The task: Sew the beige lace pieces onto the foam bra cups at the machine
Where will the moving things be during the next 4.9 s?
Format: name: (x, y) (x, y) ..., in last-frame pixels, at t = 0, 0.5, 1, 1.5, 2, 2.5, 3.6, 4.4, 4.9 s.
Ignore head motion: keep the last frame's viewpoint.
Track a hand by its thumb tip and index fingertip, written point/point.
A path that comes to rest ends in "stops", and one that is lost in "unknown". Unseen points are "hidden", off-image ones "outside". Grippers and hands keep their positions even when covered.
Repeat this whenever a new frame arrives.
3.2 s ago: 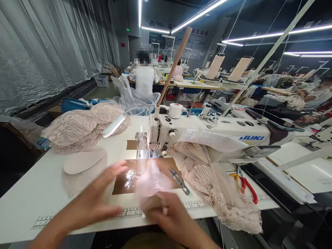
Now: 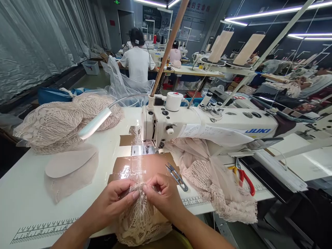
beige lace-covered foam bra cup: (139, 218) (112, 190) (128, 160) (128, 160) (128, 154) (129, 150) (130, 189) (136, 188) (132, 179)
left hand: (139, 192)/(133, 204) (103, 166)/(104, 161) unknown
right hand: (145, 187)/(149, 194) (160, 170)/(160, 174) (157, 164)/(150, 167) (155, 165)/(148, 162) (157, 165)/(147, 158) (157, 167)/(148, 160) (152, 174)/(147, 174) (158, 166)/(150, 163) (155, 163)/(149, 159)

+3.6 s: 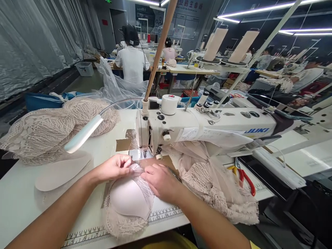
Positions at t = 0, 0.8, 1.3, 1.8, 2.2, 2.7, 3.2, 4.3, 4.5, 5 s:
beige lace-covered foam bra cup: (128, 199) (134, 196) (129, 187) (122, 176) (121, 177) (120, 176) (120, 176) (121, 176) (121, 174) (122, 166)
left hand: (135, 168)/(123, 168) (140, 178)/(146, 167) (134, 171)/(145, 160) (140, 176)/(138, 180) (134, 174)/(134, 178) (140, 184)/(146, 181) (142, 186)/(148, 182) (137, 173)/(145, 171) (135, 170)/(144, 166) (133, 166)/(145, 161)
right hand: (150, 181)/(145, 181) (156, 171)/(148, 168) (153, 169)/(146, 164) (153, 172)/(146, 173) (155, 181)/(147, 179) (156, 191)/(149, 188) (158, 189)/(148, 186) (156, 185)/(151, 185) (154, 182)/(149, 181) (153, 175)/(150, 176)

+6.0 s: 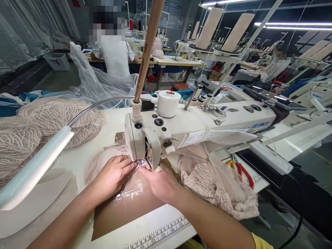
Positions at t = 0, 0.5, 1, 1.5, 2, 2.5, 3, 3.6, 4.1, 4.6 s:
beige lace-covered foam bra cup: (110, 165) (109, 165) (120, 192) (119, 195) (119, 191) (120, 190) (120, 182) (119, 175) (118, 172) (117, 170)
left hand: (130, 169)/(141, 167) (130, 170)/(140, 167) (126, 175)/(128, 173) (135, 181)/(141, 173) (135, 178)/(138, 172) (135, 180)/(140, 172) (134, 177)/(142, 172) (135, 174)/(137, 174) (135, 181)/(138, 173) unknown
right hand: (151, 176)/(140, 170) (150, 176)/(140, 170) (151, 172)/(145, 172) (150, 176)/(141, 173) (150, 178)/(144, 176) (147, 179)/(143, 177) (150, 177)/(143, 175) (150, 178)/(144, 178) (149, 170)/(142, 167) (150, 178)/(145, 180)

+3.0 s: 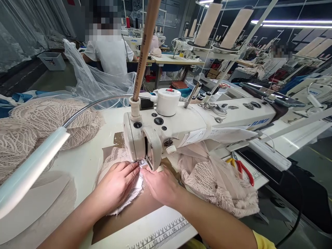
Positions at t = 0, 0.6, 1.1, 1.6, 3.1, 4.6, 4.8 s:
beige lace-covered foam bra cup: (120, 183) (119, 176) (118, 173) (116, 171) (113, 167) (113, 167) (111, 169)
right hand: (150, 177)/(144, 175) (150, 178)/(145, 178) (149, 170)/(142, 167) (150, 179)/(145, 180) (146, 181)/(141, 177) (152, 184)/(145, 182) (151, 181)/(144, 179)

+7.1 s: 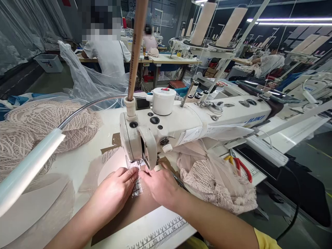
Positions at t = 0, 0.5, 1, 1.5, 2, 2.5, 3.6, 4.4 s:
beige lace-covered foam bra cup: (109, 169) (108, 164) (108, 155) (99, 156) stops
beige lace-covered foam bra cup: (32, 213) (32, 213) (32, 213) (32, 213) (61, 234) (133, 212) (135, 207) (123, 200)
left hand: (133, 181)/(138, 177) (133, 173)/(134, 175) (127, 165)/(130, 161) (94, 168)/(90, 153) outside/(33, 230) (134, 186)/(127, 187) (136, 183)/(140, 175) (131, 180)/(138, 174)
right hand: (151, 180)/(141, 174) (152, 177)/(140, 169) (147, 175)/(139, 172) (148, 176)/(140, 175) (149, 178)/(140, 177) (143, 194)/(145, 197) (145, 181)/(142, 175) (152, 173)/(145, 172)

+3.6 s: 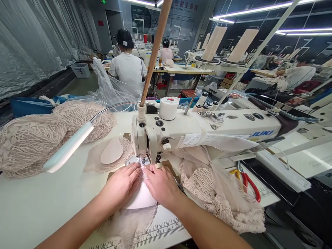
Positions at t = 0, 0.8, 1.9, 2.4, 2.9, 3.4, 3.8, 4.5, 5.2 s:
beige lace-covered foam bra cup: (135, 203) (126, 193) (123, 190) (123, 190) (122, 189) (123, 185) (123, 183) (123, 175) (123, 173)
left hand: (139, 178)/(143, 172) (134, 174)/(141, 171) (134, 176)/(144, 171) (134, 178)/(144, 172) (134, 175)/(143, 173) (136, 173)/(141, 173) (135, 171)/(140, 172) (136, 176)/(138, 171) (136, 175)/(143, 172)
right hand: (146, 178)/(145, 173) (154, 172)/(147, 170) (152, 171)/(144, 167) (151, 175)/(145, 174) (151, 172)/(143, 168) (150, 170)/(144, 167) (151, 172)/(144, 167) (151, 170)/(143, 167) (151, 175)/(145, 173)

